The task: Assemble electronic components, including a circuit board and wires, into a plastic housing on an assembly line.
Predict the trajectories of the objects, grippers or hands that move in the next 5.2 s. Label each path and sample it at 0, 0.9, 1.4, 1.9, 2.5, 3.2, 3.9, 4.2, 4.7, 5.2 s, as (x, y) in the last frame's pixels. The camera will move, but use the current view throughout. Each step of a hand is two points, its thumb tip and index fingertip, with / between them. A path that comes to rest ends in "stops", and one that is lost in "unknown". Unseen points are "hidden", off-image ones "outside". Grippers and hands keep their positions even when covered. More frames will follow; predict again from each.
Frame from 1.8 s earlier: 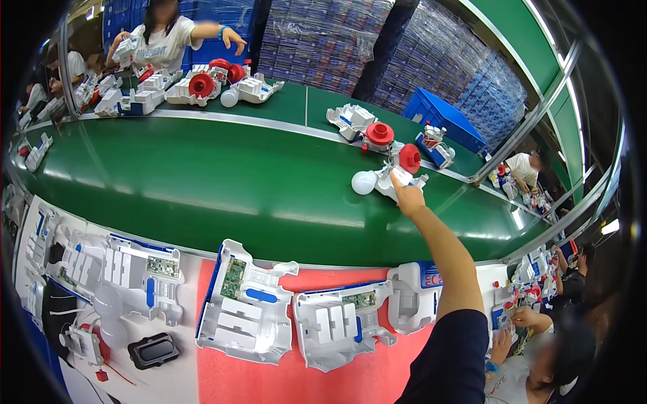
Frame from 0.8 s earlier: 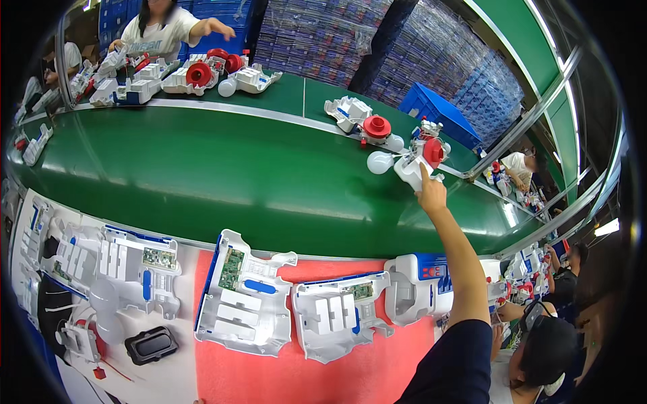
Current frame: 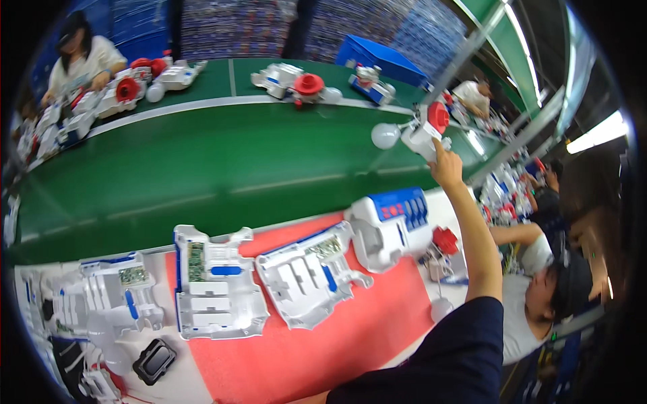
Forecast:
white housing assembly with red horn and bulb: (423, 133) (447, 186) (451, 204) stops
white housing assembly with red horn and bulb: (290, 83) (290, 83) (290, 83) (290, 83) (281, 85) (280, 98) (293, 139) (296, 142) (322, 138) (357, 97)
left hand: outside/(220, 398) outside/(210, 392) outside/(219, 400) outside/(215, 398) (232, 383)/(218, 370) outside/(217, 400) outside/(217, 402) outside/(217, 402) outside/(217, 402) outside
right hand: (432, 163)/(435, 137) (449, 209)/(454, 196) (454, 221)/(457, 213) (309, 113)/(313, 103) (288, 115)/(293, 105) (293, 126)/(297, 124) (290, 202)/(296, 184) (309, 129)/(318, 128) (323, 127)/(340, 111) (369, 87)/(390, 79)

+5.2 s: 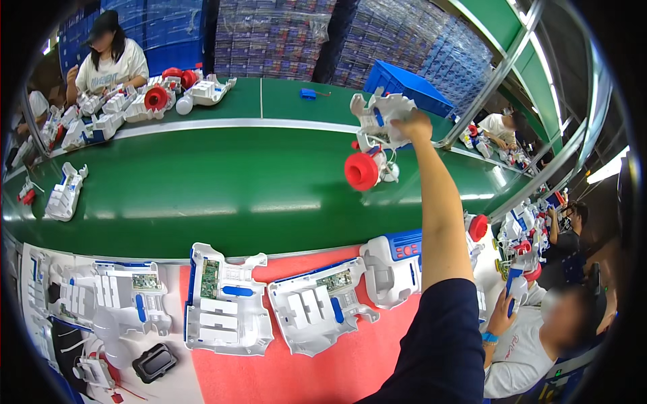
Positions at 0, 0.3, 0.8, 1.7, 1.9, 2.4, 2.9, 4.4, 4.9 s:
white housing assembly with red horn and bulb: (378, 133) (427, 122) (551, 216) (438, 340) (432, 337) (426, 343) (428, 337) (422, 336) (430, 352)
right hand: (390, 123)/(411, 115) (444, 104)/(462, 105) (577, 179)/(578, 167) (471, 335)/(486, 306) (462, 336)/(476, 310) (455, 338)/(469, 322) (455, 338)/(474, 317) (444, 347)/(469, 323) (457, 359)/(474, 343)

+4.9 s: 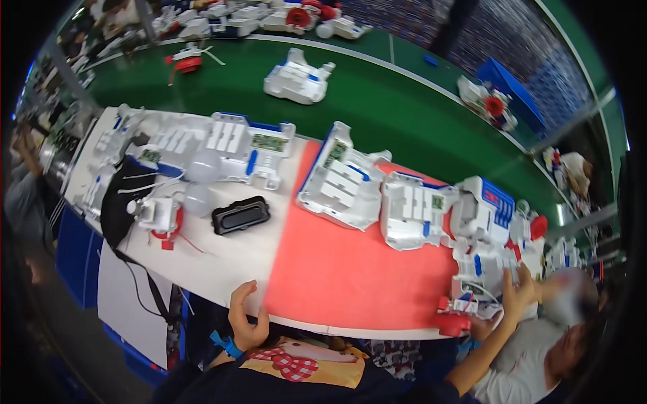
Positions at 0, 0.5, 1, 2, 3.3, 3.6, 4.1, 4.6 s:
white and blue housing shell with circuit board: (298, 79) (298, 79) (298, 79) (374, 90) (373, 263) (362, 300) (366, 285) (368, 294)
left hand: (260, 306)/(250, 286) (178, 309)/(161, 291) (294, 14)/outside (365, 81)/(351, 85) (373, 336)/(364, 305) (360, 367)/(362, 347) (281, 324)/(282, 314) (247, 292)/(245, 295)
right hand: (507, 271)/(521, 264) (467, 327)/(481, 318) (353, 324)/(356, 316) (398, 299)/(400, 291) (410, 348)/(423, 307) (414, 341)/(407, 317) (408, 309)/(404, 304) (353, 71)/(360, 63)

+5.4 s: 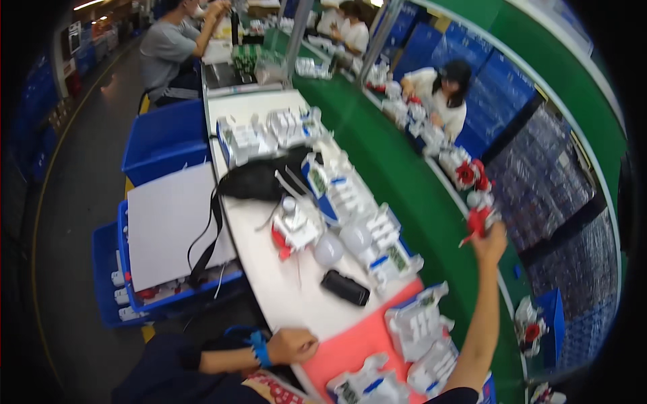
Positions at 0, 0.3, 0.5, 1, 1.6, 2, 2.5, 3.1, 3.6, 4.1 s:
white motor module with red horn: (481, 220) (450, 259) (369, 339) (304, 327) (327, 333) stops
white bulb with ribbon wire: (356, 237) (356, 237) (356, 237) (356, 237) (359, 239) (379, 190) (459, 185) (440, 382) (430, 370) (404, 363)
left hand: (316, 342)/(314, 342) (288, 307)/(292, 303) (279, 230)/(284, 223) (320, 214)/(322, 204) (324, 231)/(325, 225) (374, 191)/(371, 188) (419, 273)/(417, 270) outside outside outside/(367, 401)
right hand: (478, 228)/(493, 215) (455, 298)/(474, 270) (369, 373)/(370, 360) (305, 363)/(301, 347) (350, 371)/(361, 348) outside (282, 403)/(297, 397) outside outside outside

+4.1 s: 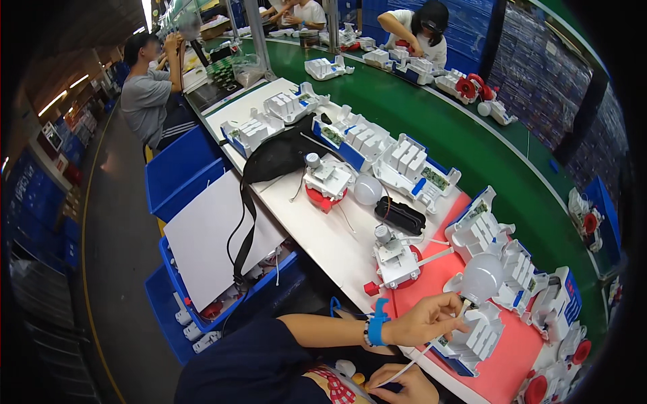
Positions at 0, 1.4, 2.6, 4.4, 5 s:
white and blue housing shell with circuit board: (469, 336) (458, 302) (451, 322) stops
white bulb with ribbon wire: (482, 278) (431, 234) (434, 249) (430, 257) (431, 260)
left hand: (458, 322)/(459, 318) (428, 306)/(441, 281) (411, 328)/(415, 317) (406, 331)/(408, 322) (404, 334)/(407, 325)
right hand: (376, 390)/(376, 386) (450, 301)/(452, 300) (428, 320)/(429, 325) (415, 325)/(419, 328) (417, 327)/(420, 330)

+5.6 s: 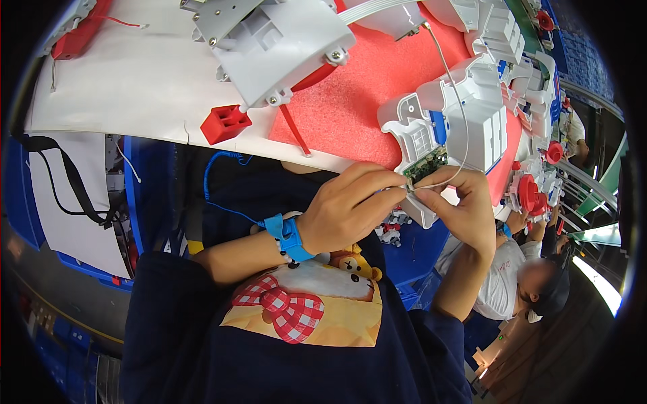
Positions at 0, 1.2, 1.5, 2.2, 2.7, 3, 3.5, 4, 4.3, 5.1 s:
white and blue housing shell with circuit board: (447, 131) (446, 127) (445, 122) (496, 150) (487, 203) (491, 240) (468, 164) (459, 167) (447, 166) (439, 164)
white bulb with ribbon wire: (391, 15) (396, 23) (390, 27) outside (462, 34) (507, 93) (440, 43) (435, 53) (442, 65) (442, 65)
left hand: (390, 203)/(400, 190) (404, 209)/(407, 201) (406, 206)/(410, 199) (431, 264)/(429, 245) (443, 289)/(426, 279) (434, 305)/(430, 283) (433, 244)/(421, 238) (432, 234)/(426, 231) (425, 233)/(420, 231) (406, 231)/(393, 223)
right hand: (421, 190)/(422, 183) (434, 195)/(437, 194) (434, 195)/(441, 196) (466, 243)/(472, 239) (440, 302)/(448, 289) (438, 327)/(447, 318) (451, 258)/(452, 253) (445, 244)/(447, 237) (482, 251)/(488, 251) (416, 234)/(420, 208)

